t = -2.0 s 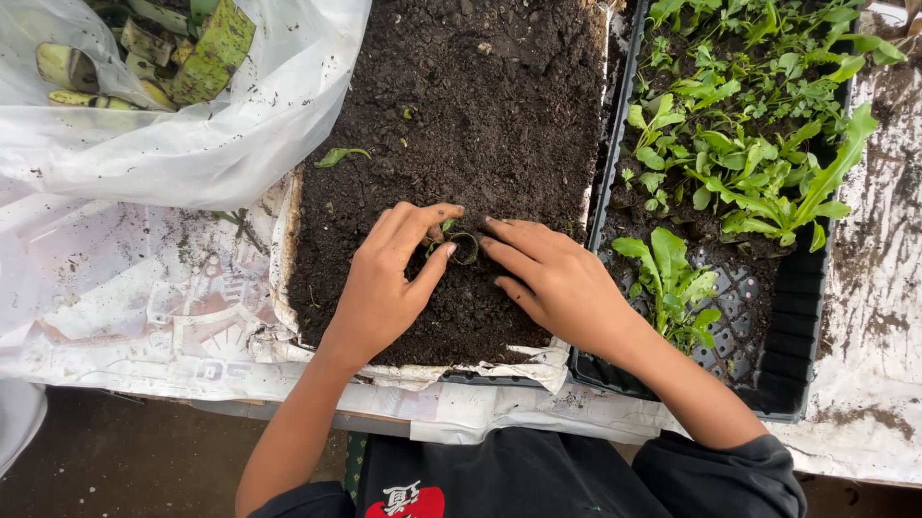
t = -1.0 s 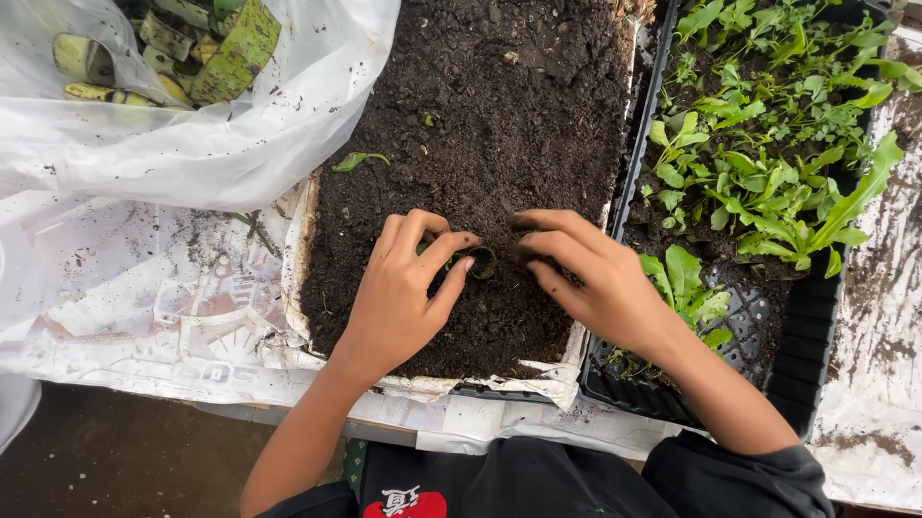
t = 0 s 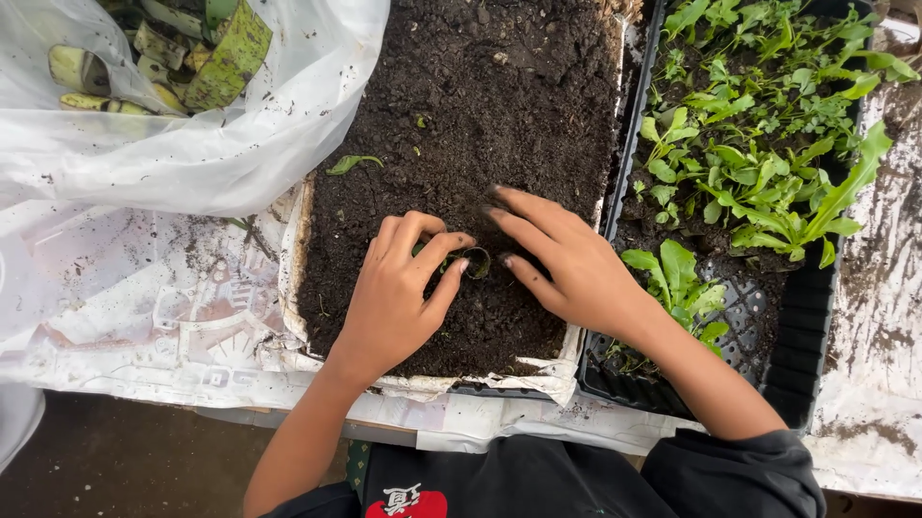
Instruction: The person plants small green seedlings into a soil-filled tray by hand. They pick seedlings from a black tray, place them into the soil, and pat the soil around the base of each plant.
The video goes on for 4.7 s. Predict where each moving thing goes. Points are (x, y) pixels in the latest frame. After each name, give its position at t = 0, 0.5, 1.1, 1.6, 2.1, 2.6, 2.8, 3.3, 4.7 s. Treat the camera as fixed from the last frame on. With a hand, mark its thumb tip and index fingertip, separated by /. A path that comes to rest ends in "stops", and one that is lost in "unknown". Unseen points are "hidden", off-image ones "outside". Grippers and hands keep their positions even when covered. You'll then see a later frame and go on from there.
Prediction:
right hand: (509, 255)/(490, 219) (531, 254)/(492, 239) (537, 271)/(501, 259) (544, 278)/(510, 264) (534, 277)/(520, 261) (535, 281)/(514, 272) (540, 278)/(521, 274) (505, 267)/(492, 256) (496, 302)/(489, 273)

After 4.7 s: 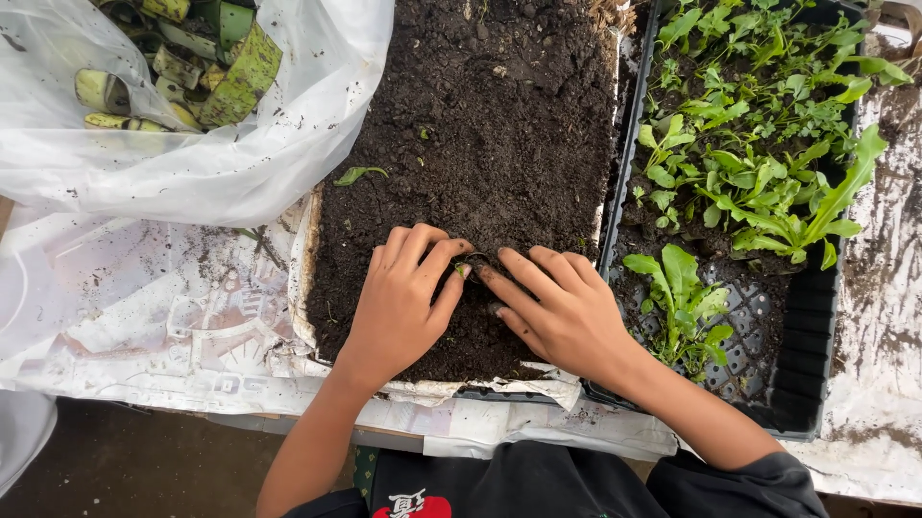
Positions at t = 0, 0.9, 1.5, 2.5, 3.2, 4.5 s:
right hand: (498, 306)/(491, 278) (503, 299)/(494, 270) (547, 227)/(538, 191) (542, 269)/(522, 255) (502, 272)/(489, 262) (513, 296)/(504, 275)

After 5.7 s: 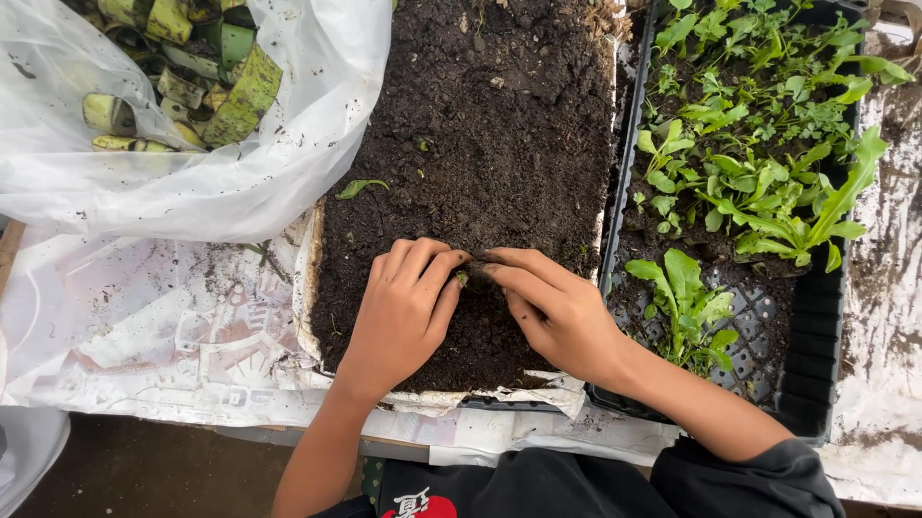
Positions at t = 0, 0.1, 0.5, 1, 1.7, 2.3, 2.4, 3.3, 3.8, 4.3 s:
right hand: (504, 283)/(485, 272) (514, 283)/(493, 272) (493, 328)/(484, 279) (492, 321)/(478, 280) (498, 321)/(486, 287) (501, 309)/(489, 286) (498, 308)/(487, 284) (520, 297)/(497, 283) (518, 290)/(498, 262) (517, 288)/(502, 269)

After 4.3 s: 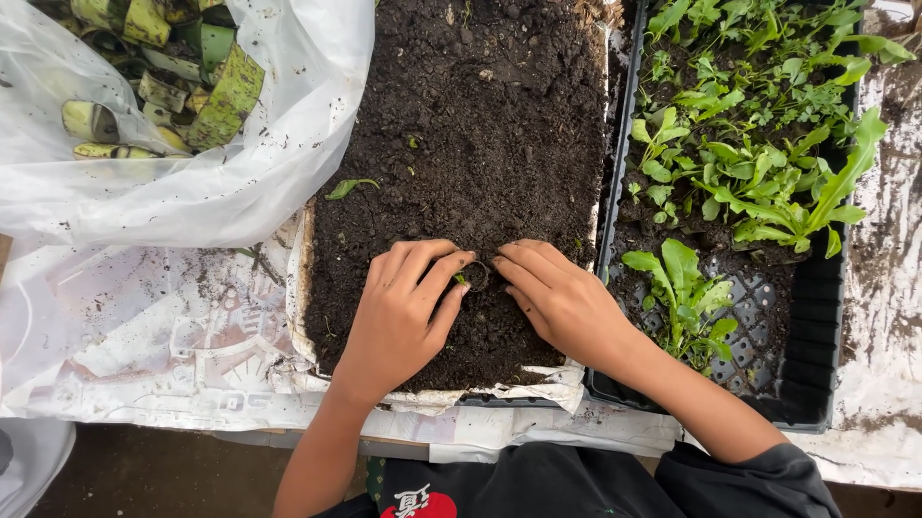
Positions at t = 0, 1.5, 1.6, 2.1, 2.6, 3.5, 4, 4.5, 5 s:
left hand: (462, 282)/(472, 261) (460, 283)/(470, 262) (459, 283)/(469, 262) (453, 279)/(467, 257) (451, 276)/(465, 257) (454, 280)/(468, 258) (449, 281)/(465, 264) stops
right hand: (512, 284)/(497, 265) (509, 287)/(488, 266) (515, 283)/(495, 257) (496, 305)/(477, 268) (482, 315)/(472, 275) (486, 331)/(478, 282) (491, 321)/(476, 288) (499, 280)/(473, 251) (509, 300)/(491, 272)

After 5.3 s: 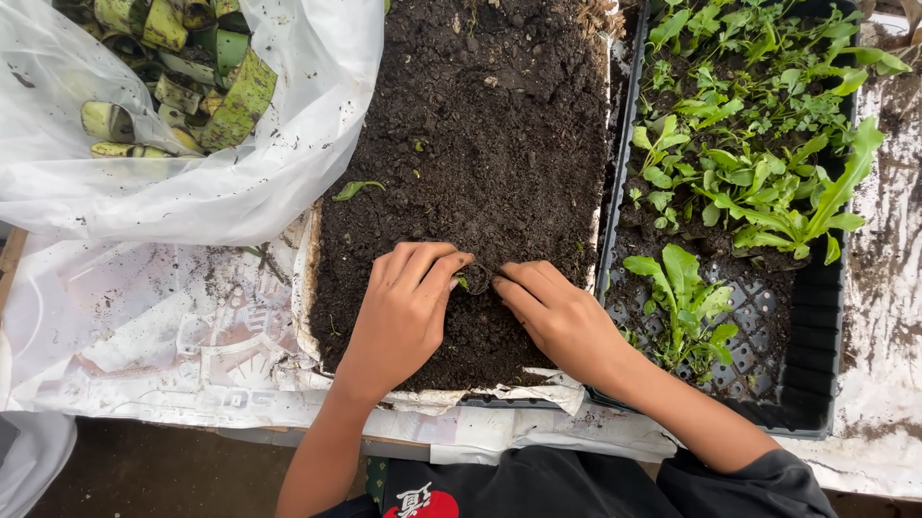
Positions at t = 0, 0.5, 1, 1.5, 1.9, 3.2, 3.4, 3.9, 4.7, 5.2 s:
right hand: (511, 295)/(495, 284) (504, 282)/(491, 270) (499, 280)/(496, 273) (498, 310)/(488, 277) (488, 307)/(476, 278) (499, 309)/(475, 292) (501, 311)/(478, 291) (500, 309)/(488, 284) (505, 286)/(488, 264) (522, 302)/(509, 291)

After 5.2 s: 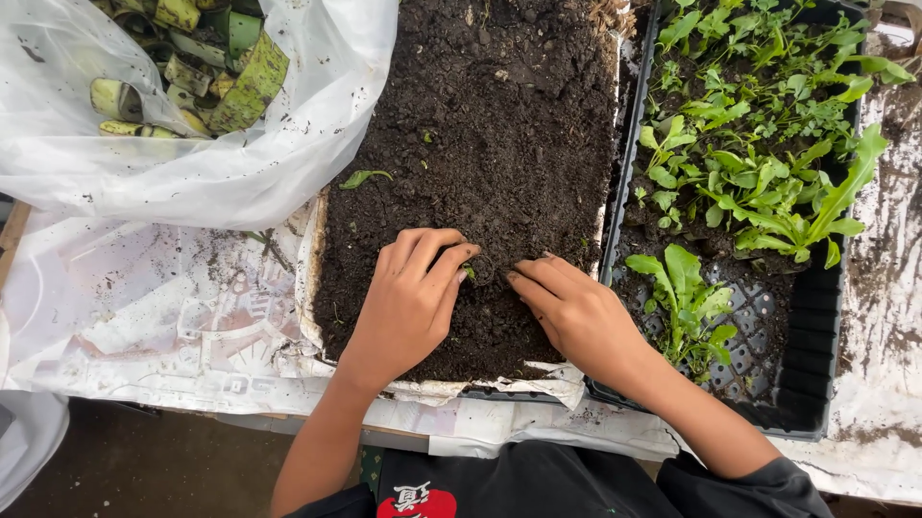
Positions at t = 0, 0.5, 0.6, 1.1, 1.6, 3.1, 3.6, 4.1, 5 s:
left hand: (457, 270)/(478, 256) (461, 271)/(477, 256) (461, 271)/(476, 256) (461, 271)/(476, 256) (472, 286)/(476, 257) (463, 269)/(468, 265) stops
right hand: (527, 293)/(514, 282) (542, 295)/(522, 287) (538, 294)/(522, 291) (531, 305)/(516, 281) (493, 298)/(497, 261) (508, 279)/(487, 248) (494, 304)/(484, 265) (508, 299)/(497, 270) (514, 260)/(502, 220)

